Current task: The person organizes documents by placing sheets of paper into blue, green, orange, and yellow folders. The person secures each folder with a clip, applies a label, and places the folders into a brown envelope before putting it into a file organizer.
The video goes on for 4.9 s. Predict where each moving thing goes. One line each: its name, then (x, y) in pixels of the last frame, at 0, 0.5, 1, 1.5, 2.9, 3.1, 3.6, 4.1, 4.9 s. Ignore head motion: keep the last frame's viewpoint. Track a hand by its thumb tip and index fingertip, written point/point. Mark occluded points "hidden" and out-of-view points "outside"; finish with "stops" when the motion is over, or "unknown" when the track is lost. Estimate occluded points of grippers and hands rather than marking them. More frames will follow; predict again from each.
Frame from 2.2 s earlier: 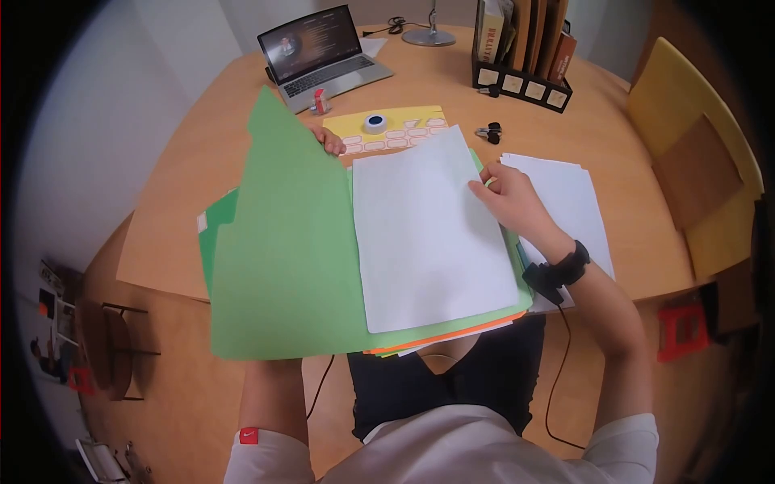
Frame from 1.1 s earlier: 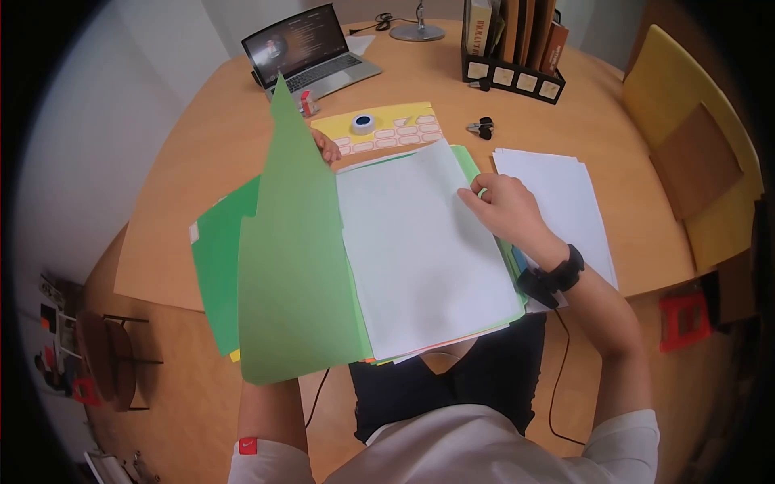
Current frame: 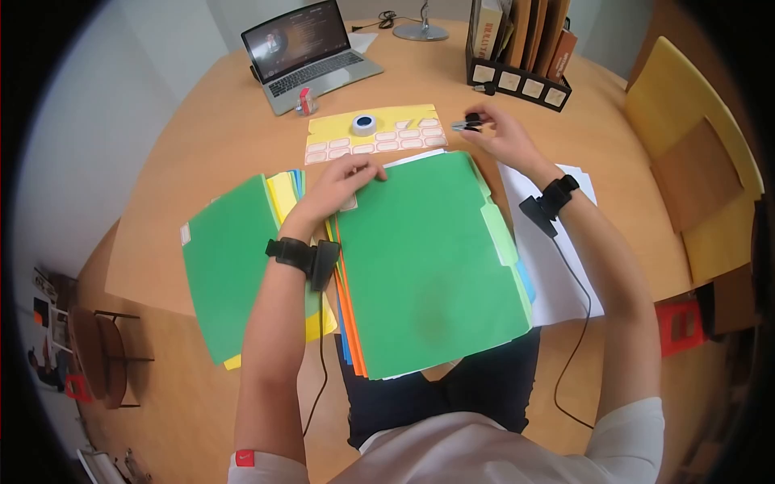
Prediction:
black and silver clip: (469, 122) (410, 161) (488, 127) stops
green folder: (230, 260) (230, 260) (230, 260) (230, 260) (230, 260) (230, 260) (230, 260) (244, 269) (192, 212)
left hand: (375, 170)/(380, 181) (343, 134)/(382, 177) (342, 133)/(382, 175) (340, 134)/(380, 174) (301, 127)/(351, 139) (299, 128)/(342, 135) (299, 130)/(305, 122) (215, 239)/(195, 201) (95, 183)/(100, 174)
right hand: (466, 136)/(469, 114) (416, 173)/(411, 146) (485, 128)/(495, 116) (399, 144)/(417, 143) (357, 175)/(368, 177) (454, 137)/(459, 149) (568, 168)/(562, 187) stops

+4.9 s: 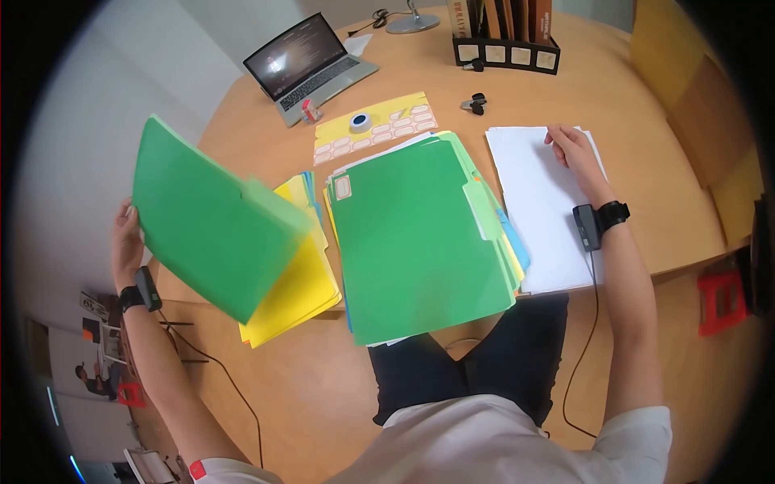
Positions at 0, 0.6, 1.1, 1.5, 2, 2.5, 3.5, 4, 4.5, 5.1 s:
black and silver clip: (475, 104) (475, 104) (475, 104) (475, 104) (475, 104) (475, 104) (475, 104) (475, 104) (475, 104) (461, 95)
green folder: (216, 218) (410, 234) (414, 228) (419, 222) (386, 235) (351, 248) (336, 254) (325, 252) (404, 233) (418, 242)
white paper sheet: (542, 208) (542, 208) (542, 208) (542, 208) (542, 208) (558, 203) (446, 218) (421, 237) (486, 242) hidden
left hand: (135, 207)/(139, 200) (336, 164)/(328, 159) (338, 162)/(339, 162) (341, 162)/(334, 152) (295, 163)/(301, 161) (303, 164)/(305, 160) (312, 160)/(317, 150) (311, 162)/(314, 150) (333, 164)/(334, 151) (325, 151)/(354, 169)
right hand: (551, 125)/(550, 145) (553, 126)/(550, 144) (553, 126)/(549, 144) (552, 126)/(549, 143) (566, 126)/(574, 143) (596, 177)/(611, 181) (474, 164)/(486, 170) (459, 181)/(474, 190) (472, 142)/(489, 148) (456, 111)/(465, 91)

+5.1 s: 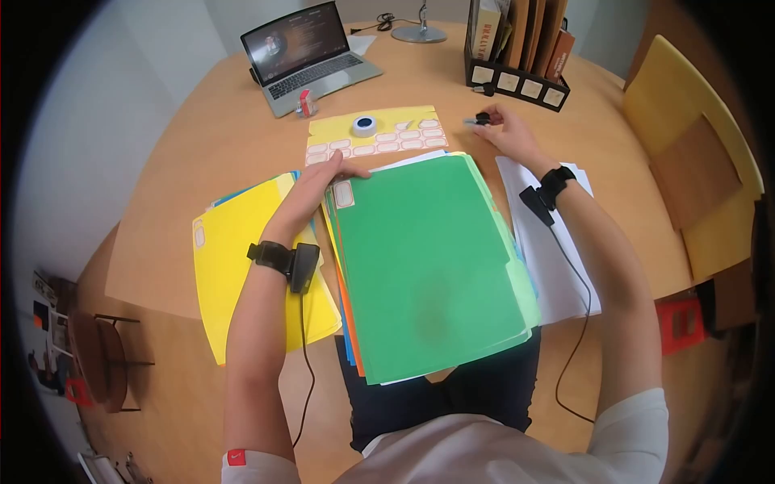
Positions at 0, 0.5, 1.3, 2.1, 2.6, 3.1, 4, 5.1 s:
black and silver clip: (480, 119) (410, 160) hidden (486, 128) stops
yellow folder: (242, 260) (242, 260) (242, 260) (242, 260) (242, 260) (242, 260) (259, 269) (256, 262)
left hand: (338, 150)/(363, 176) (340, 151)/(365, 178) (338, 149)/(364, 176) (337, 148)/(365, 176) (327, 144)/(357, 153) (335, 151)/(353, 149) (227, 241)/(214, 214) (189, 212)/(179, 206)
right hand: (473, 133)/(481, 115) (412, 175)/(413, 150) (469, 114)/(480, 104) (411, 140)/(418, 137) (340, 190)/(337, 180) (483, 129)/(488, 147) (568, 158)/(562, 177) (568, 159)/(561, 177)

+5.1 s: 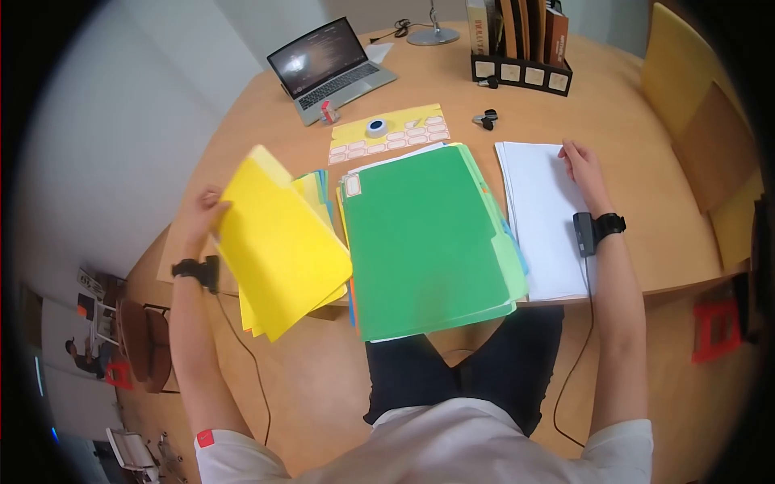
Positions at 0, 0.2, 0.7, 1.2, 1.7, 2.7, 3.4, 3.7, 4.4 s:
yellow folder: (281, 242) (244, 235) (390, 226) (418, 230) (364, 248) (356, 249) (355, 249) (349, 251) (408, 229)
white paper sheet: (542, 220) (542, 220) (542, 220) (542, 220) (542, 220) (567, 218) (546, 166) (444, 221) (472, 203)
left hand: (229, 204)/(221, 200) (181, 193)/(178, 189) (296, 151)/(285, 160) (326, 142)/(332, 133) (300, 160)/(310, 156) (309, 154)/(322, 148) (307, 161)/(320, 153) (310, 158)/(323, 150) (336, 156)/(344, 139)
right hand: (565, 139)/(562, 158) (564, 138)/(561, 158) (565, 140)/(561, 158) (564, 140)/(560, 158) (543, 160)/(542, 164) (600, 206)/(616, 210) (595, 134)/(596, 143) (474, 178)/(488, 185) (464, 189)/(482, 193)

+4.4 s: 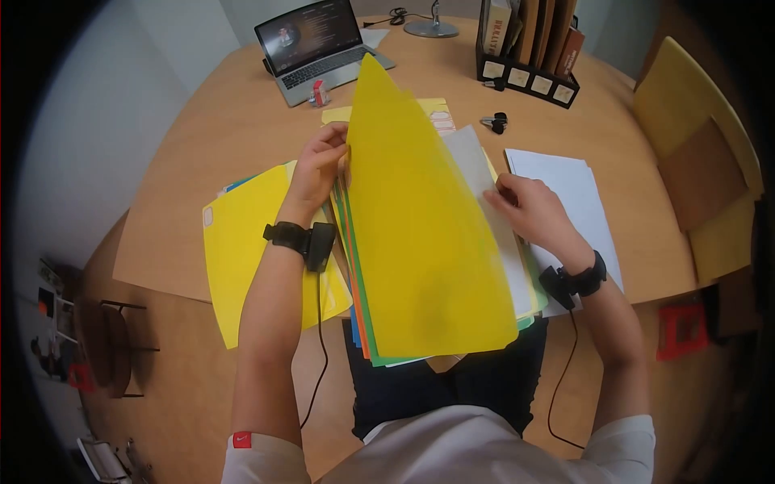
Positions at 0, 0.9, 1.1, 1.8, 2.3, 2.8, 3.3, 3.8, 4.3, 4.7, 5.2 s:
black and silver clip: (496, 122) (496, 122) (496, 122) (495, 121) (497, 119) (406, 141) (405, 148) (485, 119) stops
yellow folder: (424, 236) (444, 237) (435, 245) (435, 251) (434, 253) (434, 258) (436, 260) (433, 248) stops
left hand: (341, 144)/(348, 124) (363, 155)/(370, 138) (370, 162)/(376, 154) (372, 155)/(379, 167) (372, 152)/(379, 167) (359, 137)/(378, 164) (356, 130)/(378, 162) (342, 124)/(362, 147) (319, 122)/(346, 135) (312, 122)/(341, 132) (316, 120)/(349, 130)
right hand: (489, 197)/(503, 203) (492, 205)/(494, 189) (501, 187)/(508, 187) (499, 130)/(506, 107) (493, 130)/(502, 113) (412, 155)/(407, 133) (414, 160)/(410, 137) (480, 118)/(489, 104) (416, 132)/(428, 131) (385, 128)/(400, 129) (365, 156)/(373, 159)

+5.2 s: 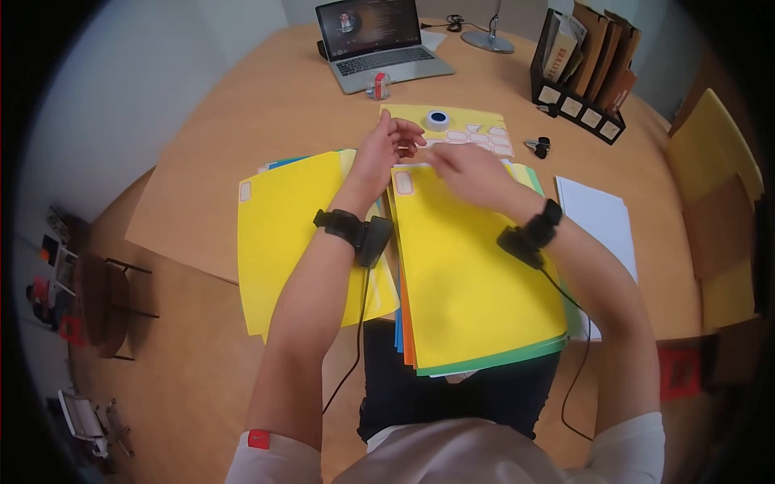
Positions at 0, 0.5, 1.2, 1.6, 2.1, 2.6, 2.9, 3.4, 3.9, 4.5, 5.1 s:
yellow folder: (291, 236) (291, 236) (289, 237) (295, 227) (238, 245) (499, 243) (436, 251) (418, 264) (417, 258) (408, 263) (402, 264)
white paper sheet: (599, 236) (599, 236) (599, 236) (599, 236) (599, 236) (599, 236) (599, 236) (601, 267) (612, 263) (556, 260) (494, 267)
left hand: (386, 112)/(417, 130) (371, 108)/(374, 109) (247, 190)/(231, 170) (225, 163)/(222, 164) (208, 118)/(222, 112) (441, 126)/(444, 123) (381, 126)/(385, 133) (369, 115)/(375, 124) (369, 113)/(374, 125) (376, 112)/(381, 125) (397, 134)/(400, 133)
right hand: (433, 160)/(437, 164) (609, 188)/(606, 210) (612, 192)/(605, 210) (611, 194)/(604, 212) (610, 193)/(602, 211) (610, 195)/(602, 210) (606, 195)/(599, 210) (625, 250)/(637, 259) (643, 243)/(646, 251) (590, 209)/(587, 214) (533, 219)/(536, 228)

